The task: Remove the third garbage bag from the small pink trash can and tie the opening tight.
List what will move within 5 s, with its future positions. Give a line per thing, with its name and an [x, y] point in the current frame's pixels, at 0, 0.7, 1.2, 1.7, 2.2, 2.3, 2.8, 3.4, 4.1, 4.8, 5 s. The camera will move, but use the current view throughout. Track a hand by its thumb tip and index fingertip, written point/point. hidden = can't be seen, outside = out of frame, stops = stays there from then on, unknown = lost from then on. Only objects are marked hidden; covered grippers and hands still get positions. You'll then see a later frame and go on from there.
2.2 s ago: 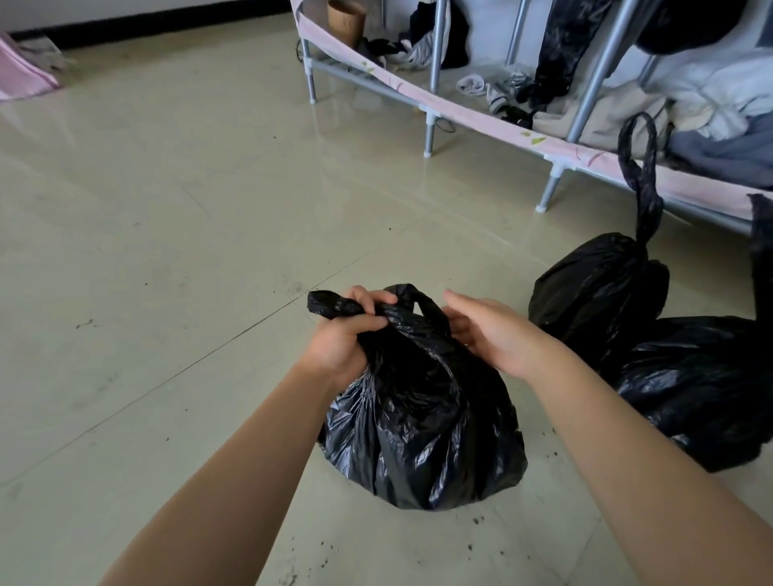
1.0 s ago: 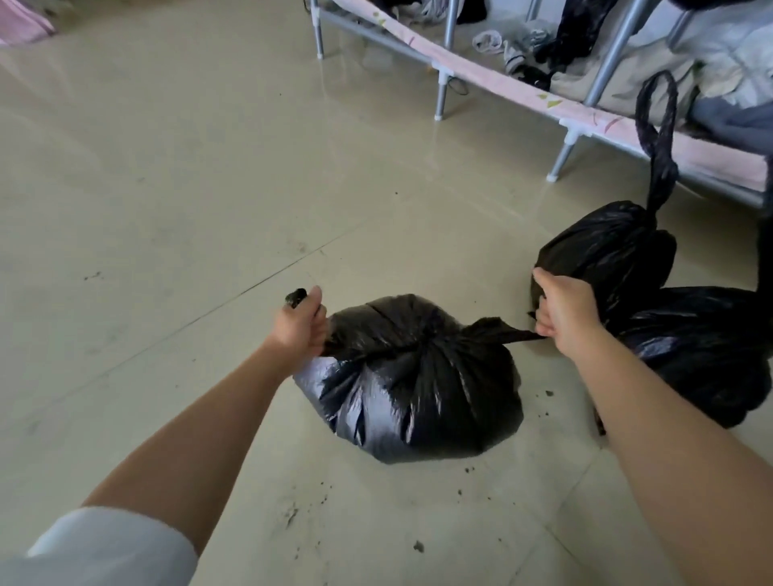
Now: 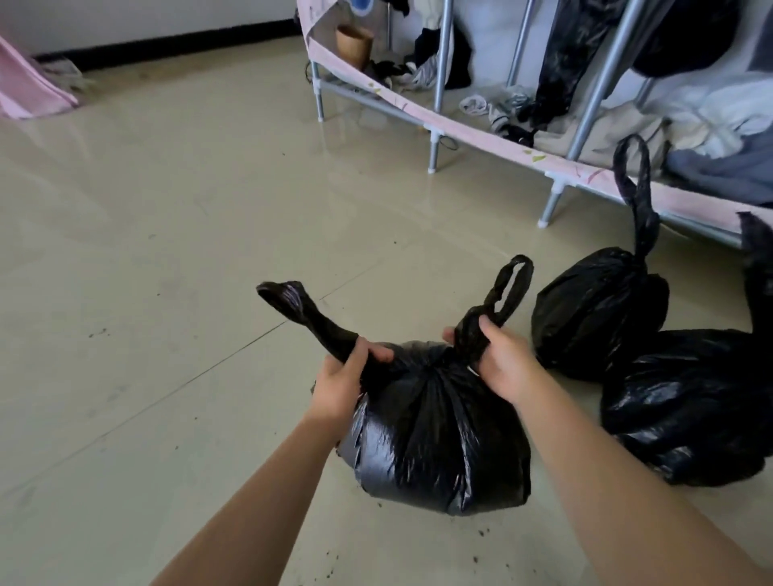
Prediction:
black garbage bag: [437, 429] [418, 423] [415, 469] [421, 487] [421, 484] [419, 484] [406, 458] [395, 450] [420, 473] [433, 474] [423, 487]
left hand: [362, 336]/[382, 359] [383, 371]/[385, 376] [433, 355]/[432, 372] [432, 429]/[414, 421] [426, 386]/[406, 419] [419, 371]/[402, 414] [393, 365]/[410, 369] [396, 422]/[383, 408] [366, 361]/[368, 341] [391, 381]/[408, 370] [386, 400]/[397, 391]
right hand: [475, 320]/[459, 326] [466, 322]/[458, 345] [462, 310]/[459, 329] [459, 323]/[447, 346] [454, 379]/[433, 355] [454, 403]/[436, 397] [404, 351]/[429, 371] [449, 370]/[423, 347] [408, 392]/[424, 401] [423, 412]/[441, 419] [417, 442]/[439, 444]

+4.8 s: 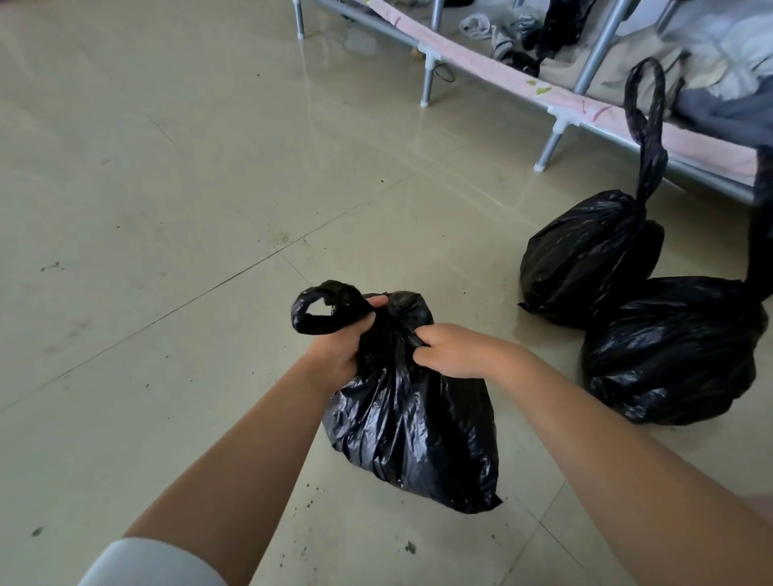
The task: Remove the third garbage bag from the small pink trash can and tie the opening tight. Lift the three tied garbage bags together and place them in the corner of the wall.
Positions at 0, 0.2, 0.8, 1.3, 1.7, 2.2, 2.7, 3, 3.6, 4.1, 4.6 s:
black garbage bag: [417, 411] [406, 424] [419, 429] [417, 425] [414, 428] [412, 431] [446, 408] [518, 330] [533, 310] [531, 302] [511, 267]
small black garbage bag: [589, 256] [589, 256] [589, 256] [589, 256] [589, 256] [589, 256] [589, 256] [589, 256] [597, 256] [598, 250] [584, 177]
large black garbage bag: [673, 350] [673, 350] [673, 350] [673, 350] [673, 350] [673, 350] [673, 350] [673, 350] [680, 336] [687, 327] [661, 245]
left hand: [376, 320]/[395, 308] [370, 339]/[382, 329] [414, 341]/[426, 334] [417, 335]/[423, 324] [364, 264]/[375, 297] [360, 310]/[360, 325] [498, 179]/[489, 200] [612, 109]/[590, 132] [595, 138]/[579, 152] [580, 145]/[557, 163] [559, 60]/[531, 87]
right hand: [409, 351]/[428, 357] [402, 380]/[424, 382] [425, 338]/[403, 334] [437, 318]/[434, 323] [459, 353]/[455, 342] [461, 377]/[459, 381] [559, 273]/[567, 284] [739, 179]/outside [649, 128]/[676, 119] [639, 141]/[637, 151] [647, 41]/[678, 67]

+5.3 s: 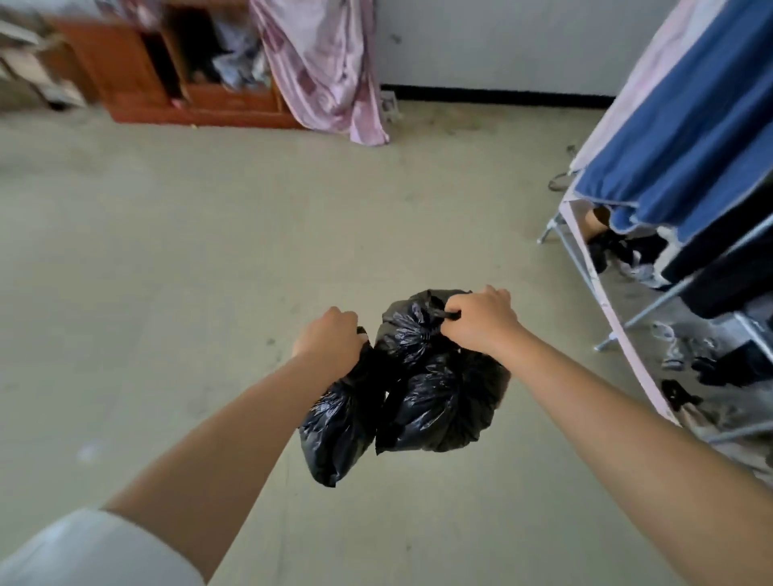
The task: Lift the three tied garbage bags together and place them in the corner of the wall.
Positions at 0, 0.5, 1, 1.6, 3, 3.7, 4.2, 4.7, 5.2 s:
black garbage bag: [338, 423] outside outside outside outside outside outside outside outside
small black garbage bag: [417, 329] [68, 227] outside outside outside outside outside outside outside
large black garbage bag: [441, 401] [142, 310] outside outside outside outside outside outside [627, 8]
left hand: [361, 324]/[343, 328] outside outside outside outside outside outside outside outside
right hand: [443, 321]/[435, 318] outside/[7, 109] outside outside outside outside outside outside outside

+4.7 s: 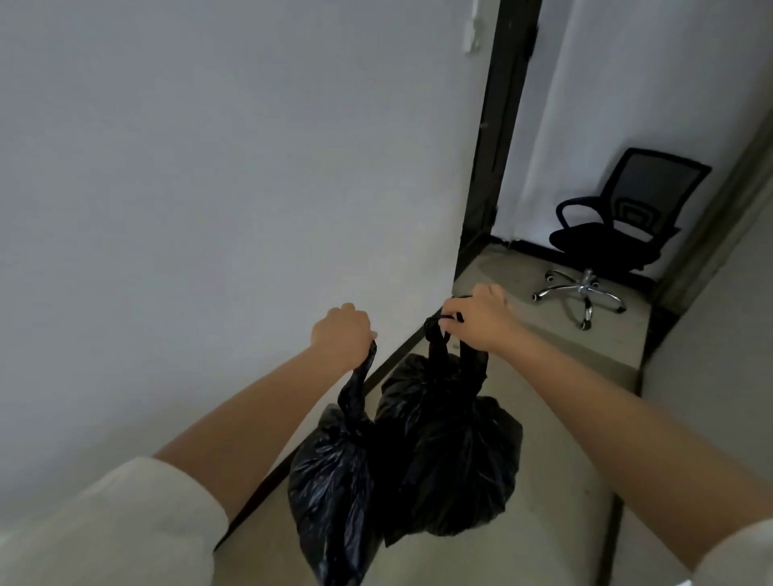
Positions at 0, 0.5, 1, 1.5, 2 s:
black garbage bag: [335, 493] [428, 316] [439, 307] [429, 320] [431, 315]
small black garbage bag: [417, 387] [459, 270] [446, 278] [431, 302] [439, 302]
large black garbage bag: [453, 465] [480, 301] [461, 300] [450, 316] [458, 308]
left hand: [371, 326]/[355, 325] [427, 271]/[415, 276] [433, 299]/[426, 305] [425, 322]/[420, 329] [444, 312]/[435, 315]
right hand: [439, 316]/[439, 315] [470, 255]/[468, 258] [459, 283]/[457, 286] [447, 308]/[446, 312] [459, 288]/[457, 290]

